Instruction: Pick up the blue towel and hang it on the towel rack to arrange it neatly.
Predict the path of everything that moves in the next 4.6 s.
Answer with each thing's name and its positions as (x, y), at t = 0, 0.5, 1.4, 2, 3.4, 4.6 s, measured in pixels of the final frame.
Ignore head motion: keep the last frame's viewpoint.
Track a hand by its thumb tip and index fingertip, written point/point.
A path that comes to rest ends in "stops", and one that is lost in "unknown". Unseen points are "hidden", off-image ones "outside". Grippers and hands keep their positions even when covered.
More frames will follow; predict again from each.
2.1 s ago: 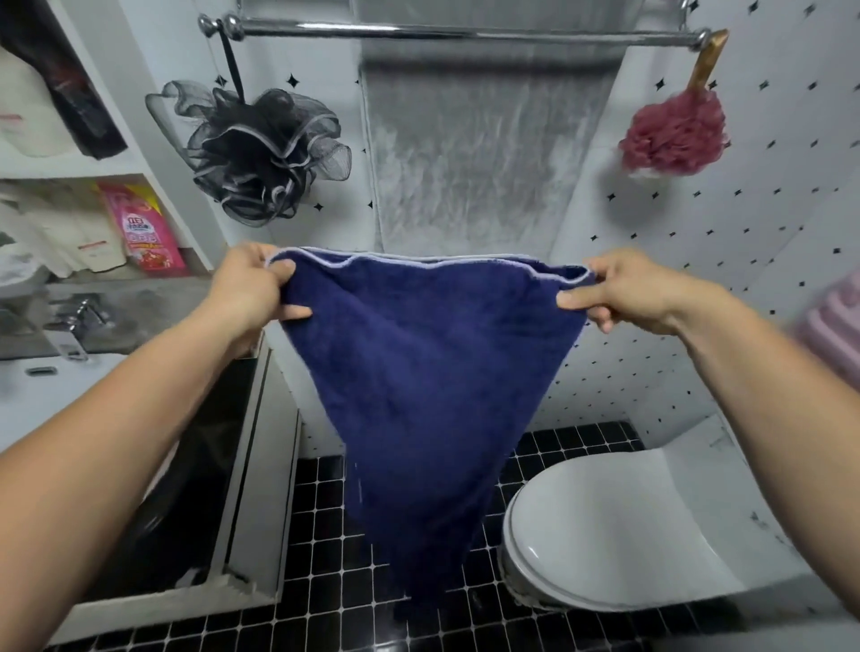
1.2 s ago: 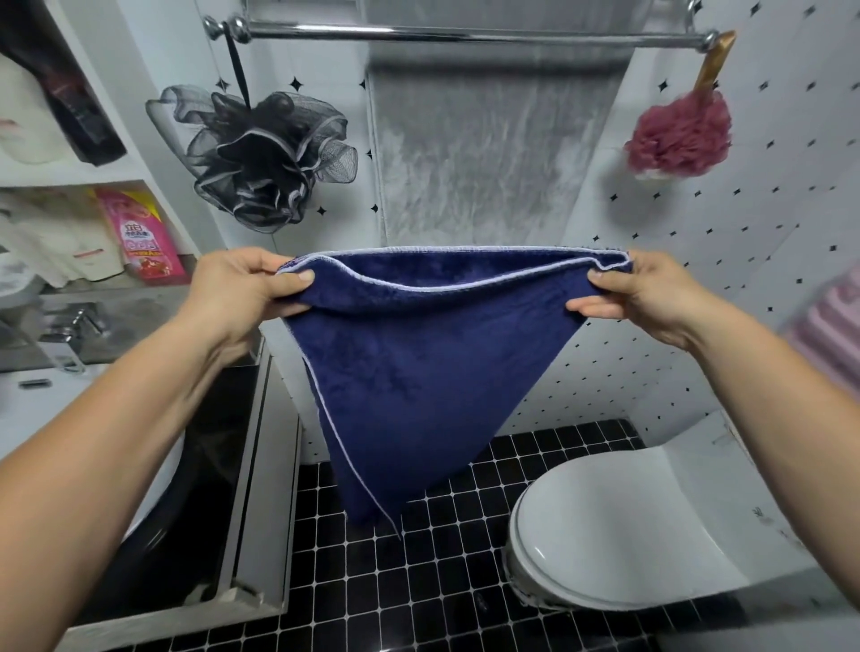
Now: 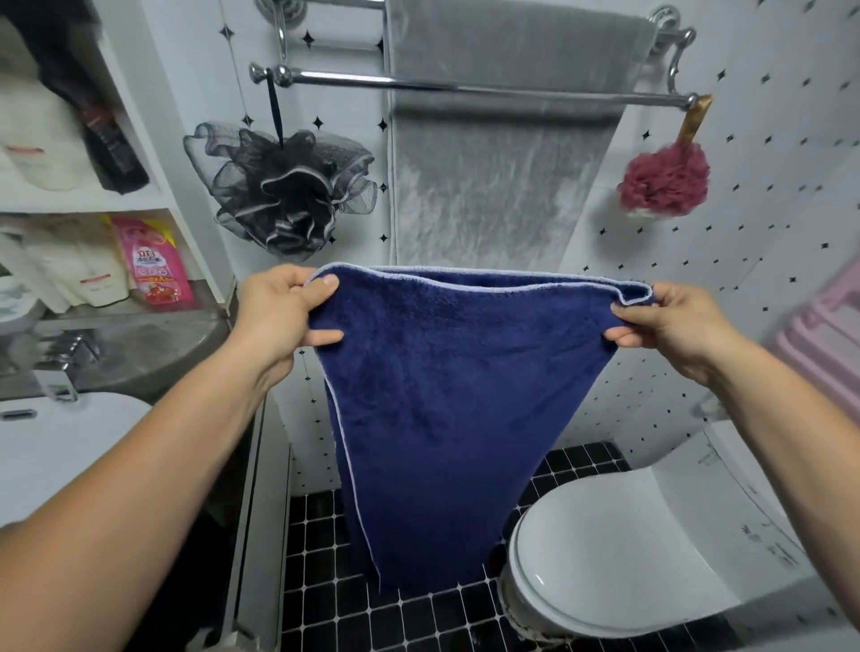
blue towel: (454, 403) (502, 331) (536, 175) (526, 173) (504, 230) (520, 211)
left hand: (331, 277)/(330, 281) (387, 227)/(392, 234) (419, 102)/(421, 64) (432, 76)/(413, 67) (416, 262)/(417, 283) (427, 141)/(419, 146)
right hand: (611, 311)/(610, 304) (628, 244)/(624, 239) (662, 89)/(661, 89) (629, 83)/(636, 91) (589, 263)/(587, 291) (627, 132)/(614, 132)

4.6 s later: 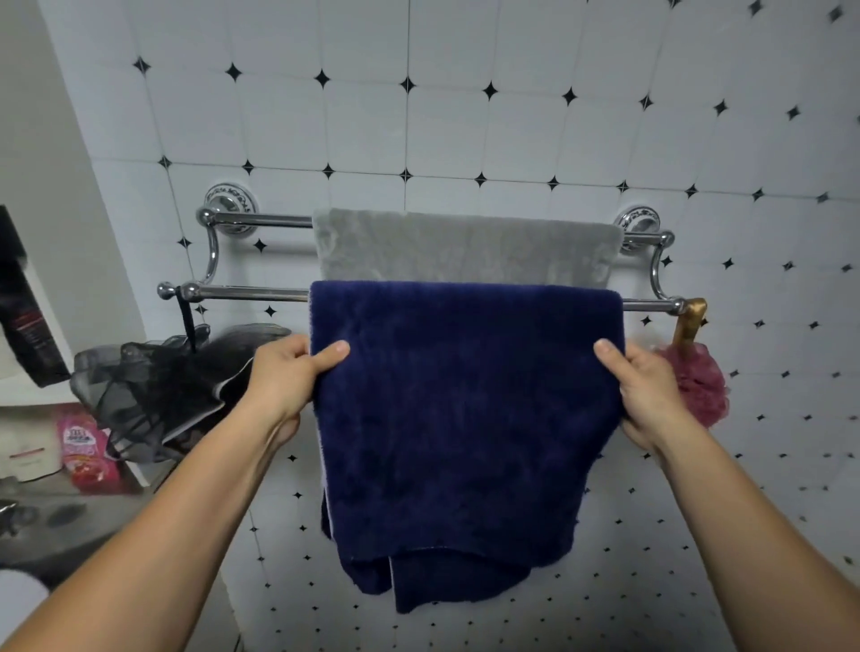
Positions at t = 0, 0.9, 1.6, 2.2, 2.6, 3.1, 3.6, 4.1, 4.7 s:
blue towel: (460, 430) (466, 436) (469, 421) (464, 424) (464, 412) (470, 423) (460, 412) (469, 408) (453, 422)
left hand: (347, 350)/(343, 352) (345, 291)/(348, 298) (343, 317)/(338, 329) (326, 290)/(322, 314) (335, 278)/(328, 298) (339, 318)/(328, 336) (336, 278)/(322, 281) (342, 350)/(321, 342) (311, 273)/(307, 305)
right hand: (595, 342)/(581, 338) (607, 307)/(579, 315) (602, 338)/(598, 331) (607, 350)/(597, 335) (608, 298)/(608, 312) (615, 297)/(639, 310) (585, 274)/(585, 284) (614, 320)/(618, 331) (607, 323)/(627, 317)

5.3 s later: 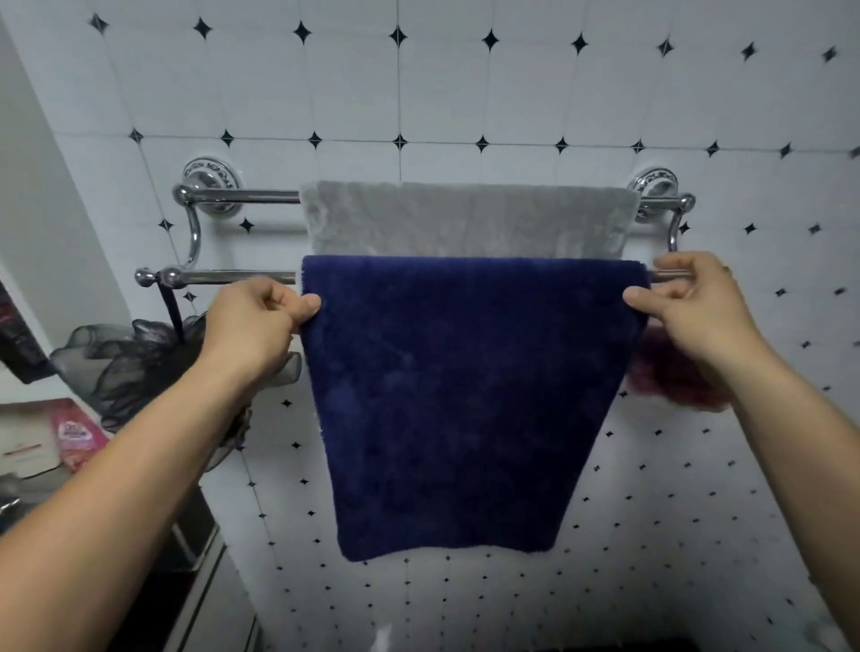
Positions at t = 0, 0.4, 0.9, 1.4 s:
left hand: (316, 294)/(300, 309) (310, 268)/(300, 245) (298, 304)/(305, 267) (348, 337)/(341, 328)
right hand: (625, 292)/(654, 265) (617, 258)/(603, 258) (633, 297)/(645, 272) (585, 347)/(588, 324)

